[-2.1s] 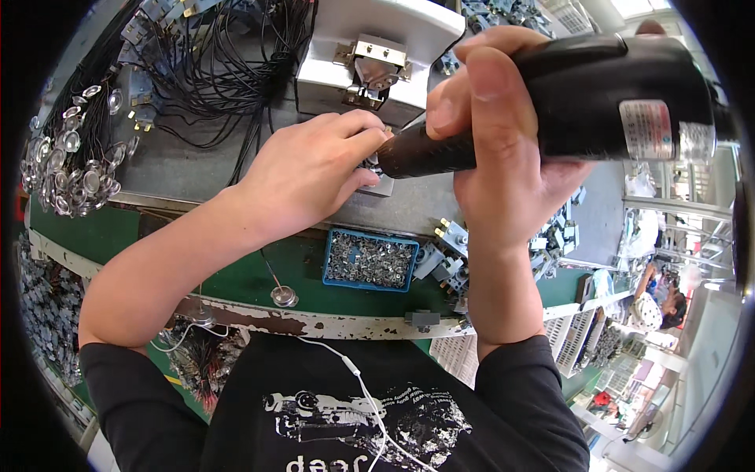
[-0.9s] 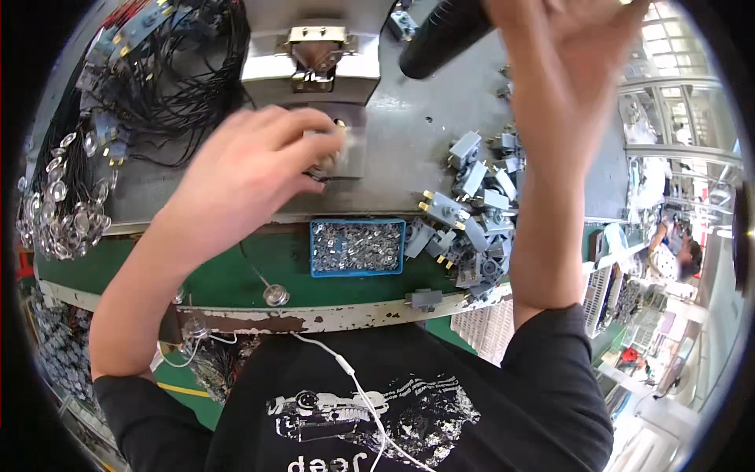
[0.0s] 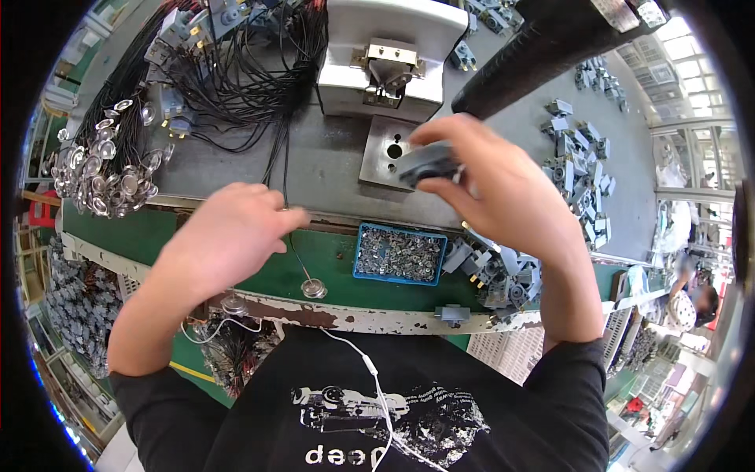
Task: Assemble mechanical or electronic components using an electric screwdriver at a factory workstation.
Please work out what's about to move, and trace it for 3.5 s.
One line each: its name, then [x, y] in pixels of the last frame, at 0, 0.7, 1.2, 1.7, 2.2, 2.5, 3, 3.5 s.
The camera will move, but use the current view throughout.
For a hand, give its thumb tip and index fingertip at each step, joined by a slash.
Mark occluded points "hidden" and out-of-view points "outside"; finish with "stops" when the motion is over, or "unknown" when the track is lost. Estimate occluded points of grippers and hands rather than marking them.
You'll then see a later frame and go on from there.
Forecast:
black electric screwdriver: [549, 47] [549, 47] [549, 47] [549, 47] [549, 47] [549, 47] [549, 47] [502, 44]
grey thermostat housing: [427, 164] [402, 144] stops
metal disc with black lead: [313, 288] [386, 273] [416, 223] [453, 159] [436, 200] [431, 196] [394, 198] [401, 153]
left hand: [278, 240]/[291, 216] [336, 242]/[344, 226] [365, 193]/[381, 183] [368, 191]/[384, 176] [369, 193]/[385, 185] [368, 189]/[389, 189] [365, 217]/[381, 197] [386, 165]/[392, 150]
right hand: [439, 177]/[425, 134] [402, 168]/[414, 138] [427, 223]/[418, 197] [459, 171]/[460, 147] [423, 213]/[419, 173] [425, 209]/[407, 171] [434, 184]/[424, 172] outside

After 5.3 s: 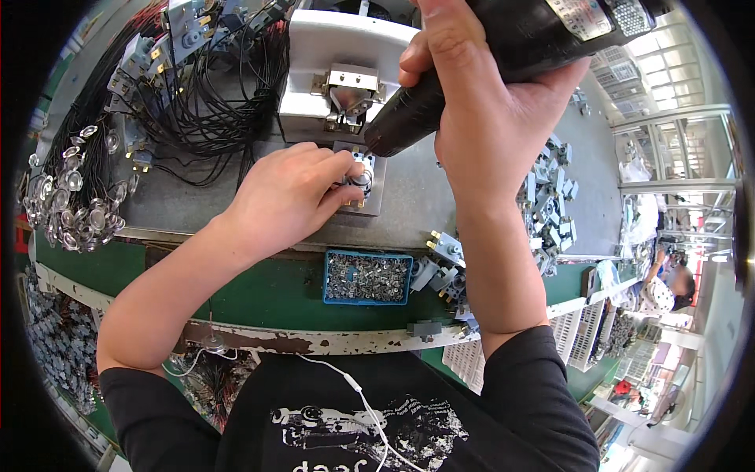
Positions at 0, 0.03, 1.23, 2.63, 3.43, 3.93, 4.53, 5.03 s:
black electric screwdriver: [501, 50] [502, 49] [528, 77] [540, 84] [507, 56] [465, 53] [483, 94] [522, 75]
left hand: [355, 197]/[348, 177] [355, 198]/[348, 177] [356, 192]/[345, 174] [356, 189]/[347, 174] [352, 194]/[346, 176] [349, 193]/[346, 168] [358, 218]/[367, 195] [358, 297]/[360, 290]
right hand: [443, 25]/[541, 1] [437, 28]/[541, 6] outside [469, 28]/outside [404, 54]/[426, 46] [361, 30]/outside [520, 72]/[566, 54] [541, 29]/[598, 25]

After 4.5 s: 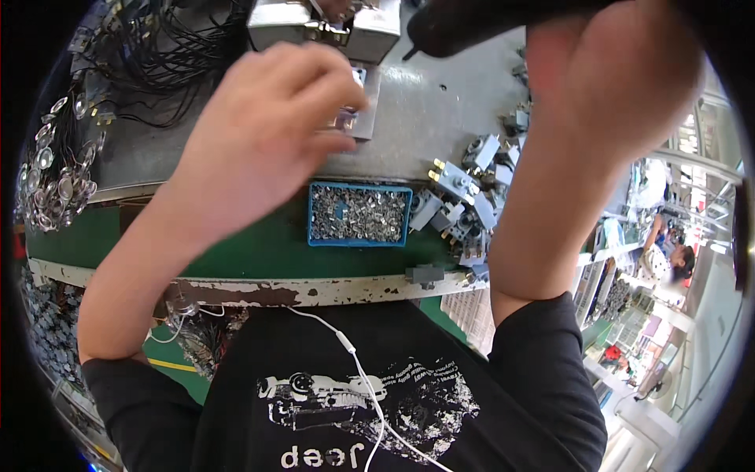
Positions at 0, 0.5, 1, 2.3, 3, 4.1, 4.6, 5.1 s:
black electric screwdriver: [501, 17] outside outside [570, 22] outside outside [553, 32] outside
metal disc with black lead: [349, 95] [349, 93] [349, 93] [346, 101] [349, 95] [345, 103] [344, 112] hidden
left hand: [350, 143]/[361, 114] [352, 240]/[354, 231] [350, 225]/[364, 219] [347, 119]/[340, 89] [343, 119]/[347, 79] [343, 123]/[347, 85] [329, 142]/[352, 106] outside

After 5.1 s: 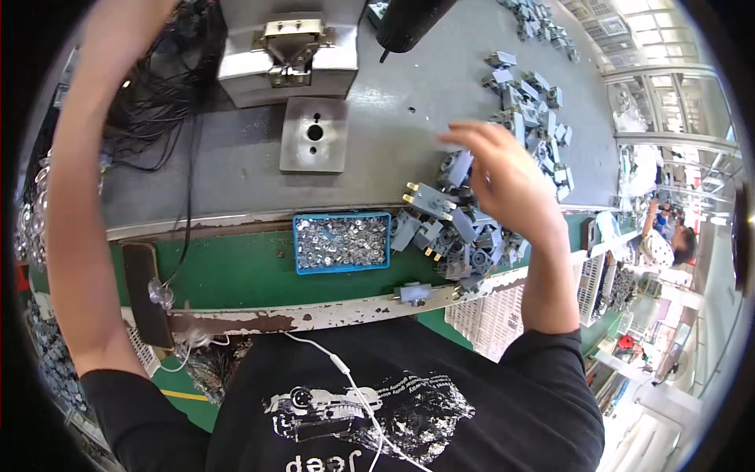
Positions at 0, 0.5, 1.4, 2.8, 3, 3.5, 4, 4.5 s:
black electric screwdriver: [413, 19] [413, 19] [413, 19] [413, 19] [413, 19] [413, 19] [413, 19] [433, 16]
grey thermostat housing: [457, 168] [400, 135] [322, 128] stops
metal disc with black lead: hidden hidden [346, 281] [353, 192] [356, 185] [321, 190] [322, 175] [324, 132]
left hand: outside [164, 178]/[173, 153] [276, 212]/[275, 200] [281, 198]/[300, 189] [290, 189]/[303, 182] [280, 220]/[296, 221] [293, 210]/[306, 179] [309, 153]/[306, 134]
right hand: [483, 163]/[448, 135] [399, 159]/[388, 98] [326, 214]/[325, 143] [348, 212]/[330, 172] [349, 211]/[329, 172] [327, 200]/[306, 179] [346, 171]/[344, 97] outside

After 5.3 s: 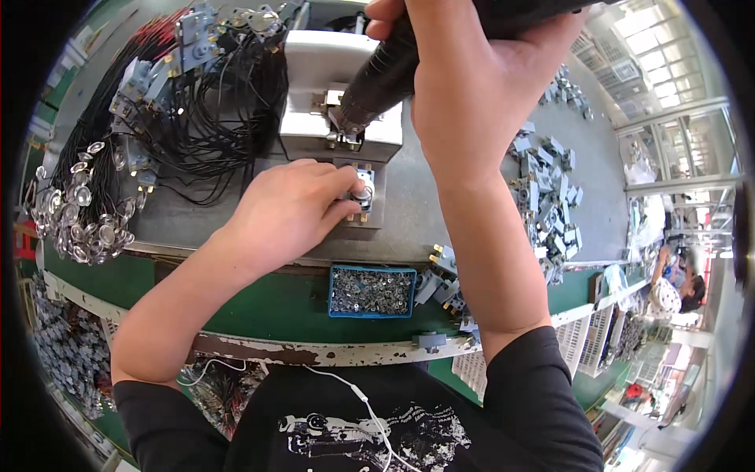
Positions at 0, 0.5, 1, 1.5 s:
black electric screwdriver: [413, 45] [361, 31] [448, 63] [438, 66]
right hand: outside [277, 1]/outside [363, 11]/outside [356, 29]/outside

